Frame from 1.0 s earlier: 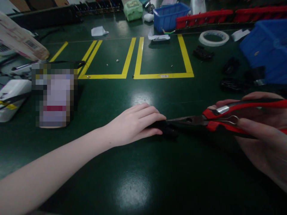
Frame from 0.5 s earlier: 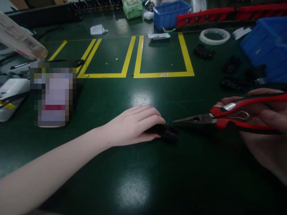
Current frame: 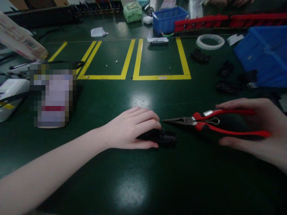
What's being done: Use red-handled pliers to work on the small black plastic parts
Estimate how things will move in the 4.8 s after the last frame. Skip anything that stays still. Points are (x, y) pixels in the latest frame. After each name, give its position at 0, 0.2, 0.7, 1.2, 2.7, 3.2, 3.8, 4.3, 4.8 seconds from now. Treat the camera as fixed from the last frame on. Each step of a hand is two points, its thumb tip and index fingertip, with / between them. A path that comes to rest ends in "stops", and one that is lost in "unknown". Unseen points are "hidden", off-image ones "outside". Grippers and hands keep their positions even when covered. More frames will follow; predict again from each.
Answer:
red-handled needle-nose pliers: (200, 121) (192, 124) (206, 114) (195, 157) (205, 162) (202, 163) (209, 172) (203, 165) (210, 170)
left hand: (159, 146)/(159, 130) (156, 144)/(158, 132) (164, 151)/(164, 138) unknown
right hand: (214, 137)/(220, 106) (206, 140)/(207, 114) (207, 136)/(213, 114) (222, 170)/(197, 154) (216, 160)/(219, 149) (210, 175)/(220, 155) (223, 185)/(216, 182) (218, 190)/(212, 168) (220, 163)/(247, 145)

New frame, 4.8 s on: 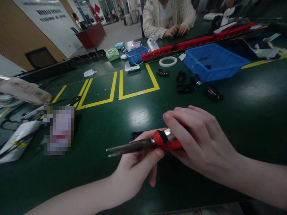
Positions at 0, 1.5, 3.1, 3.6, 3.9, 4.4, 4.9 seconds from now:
red-handled needle-nose pliers: (159, 139) (176, 132) hidden (158, 115) (160, 116) stops
small black plastic part: (139, 135) (139, 135) (139, 135) (139, 138) (142, 139) stops
left hand: (165, 145)/(168, 133) (157, 157)/(164, 151) unknown
right hand: (172, 136)/(159, 117) (177, 128)/(171, 122) unknown

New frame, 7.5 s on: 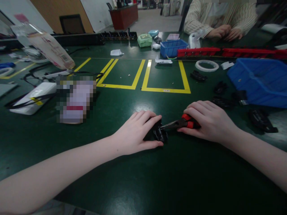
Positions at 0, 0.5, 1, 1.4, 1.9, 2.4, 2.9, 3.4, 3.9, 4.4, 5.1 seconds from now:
left hand: (163, 145)/(161, 118) (162, 145)/(162, 118) (162, 144)/(162, 117) (162, 143)/(162, 117) (162, 143)/(162, 117) (162, 145)/(163, 117) (161, 143)/(167, 122) (159, 142)/(166, 121) (159, 142)/(167, 118) (161, 144)/(166, 120) (162, 147)/(165, 120)

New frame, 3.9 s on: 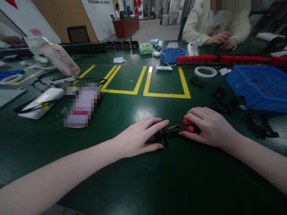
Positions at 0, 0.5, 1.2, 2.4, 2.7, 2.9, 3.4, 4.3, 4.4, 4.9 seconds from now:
red-handled needle-nose pliers: (188, 126) (188, 127) (188, 128) (190, 117) stops
small black plastic part: (158, 138) (158, 138) (158, 139) (159, 142) (161, 149) (163, 152) (163, 154) (162, 153) (162, 153) (162, 149)
left hand: (161, 147)/(168, 123) (163, 148)/(167, 124) (164, 151)/(166, 125) (159, 156)/(167, 114) (162, 167)/(171, 114) (163, 172)/(173, 115) (163, 173)/(175, 123) (166, 173)/(175, 131) (166, 173)/(176, 131) (166, 169)/(173, 128)
right hand: (180, 130)/(185, 122) (181, 131)/(185, 122) (181, 131)/(185, 124) (180, 131)/(170, 127) (177, 138)/(166, 136) (178, 142)/(166, 140) (181, 148)/(171, 149) (172, 146)/(170, 148) (171, 146)/(170, 150) (170, 145)/(168, 147)

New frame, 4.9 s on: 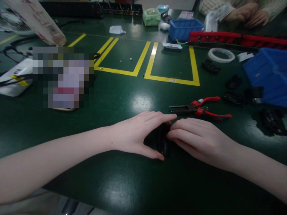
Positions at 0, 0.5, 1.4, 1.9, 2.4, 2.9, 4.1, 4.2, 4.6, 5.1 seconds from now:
red-handled needle-nose pliers: (197, 109) (198, 108) (198, 118) (195, 121) (194, 121) (193, 120) (188, 116) (190, 116) (190, 115) (191, 113)
small black plastic part: (162, 140) (159, 130) (158, 128) (158, 127) (159, 127) (159, 128) (158, 123) (158, 123) (160, 126) (159, 126)
left hand: (165, 162)/(178, 118) (161, 143)/(171, 120) (161, 140)/(167, 121) (161, 139)/(169, 116) (160, 138)/(167, 121) (160, 138)/(167, 119) (164, 136)/(168, 114) (164, 136)/(168, 114) (165, 140)/(169, 115) (164, 139)/(167, 117)
right hand: (173, 137)/(169, 138) (194, 120)/(191, 102) (193, 127)/(195, 107) (191, 126)/(193, 111) (190, 126)/(193, 113) (187, 127)/(193, 111) (190, 113)/(186, 110) (191, 112)/(187, 111) (189, 112)/(189, 110) (188, 110)/(190, 109)

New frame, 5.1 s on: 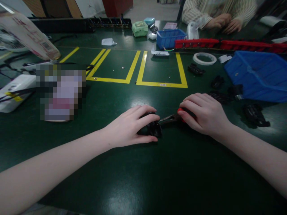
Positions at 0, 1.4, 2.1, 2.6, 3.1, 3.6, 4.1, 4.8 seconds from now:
red-handled needle-nose pliers: (180, 114) (182, 120) (182, 126) (182, 127) (182, 127) (182, 127) (183, 128) (189, 122)
small black plastic part: (152, 129) (155, 136) (154, 146) (155, 146) (156, 146) (155, 146) (156, 145) (161, 135)
left hand: (158, 140)/(159, 120) (157, 139)/(157, 126) (156, 147)/(157, 134) (156, 146)/(156, 135) (155, 146)/(157, 134) (152, 142)/(158, 135) (153, 144)/(158, 133) (164, 139)/(161, 127)
right hand: (178, 111)/(180, 110) (170, 130)/(180, 119) (170, 137)/(182, 126) (168, 140)/(180, 126) (168, 139)/(179, 127) (168, 139)/(180, 127) (168, 137)/(182, 127) (177, 128)/(190, 119)

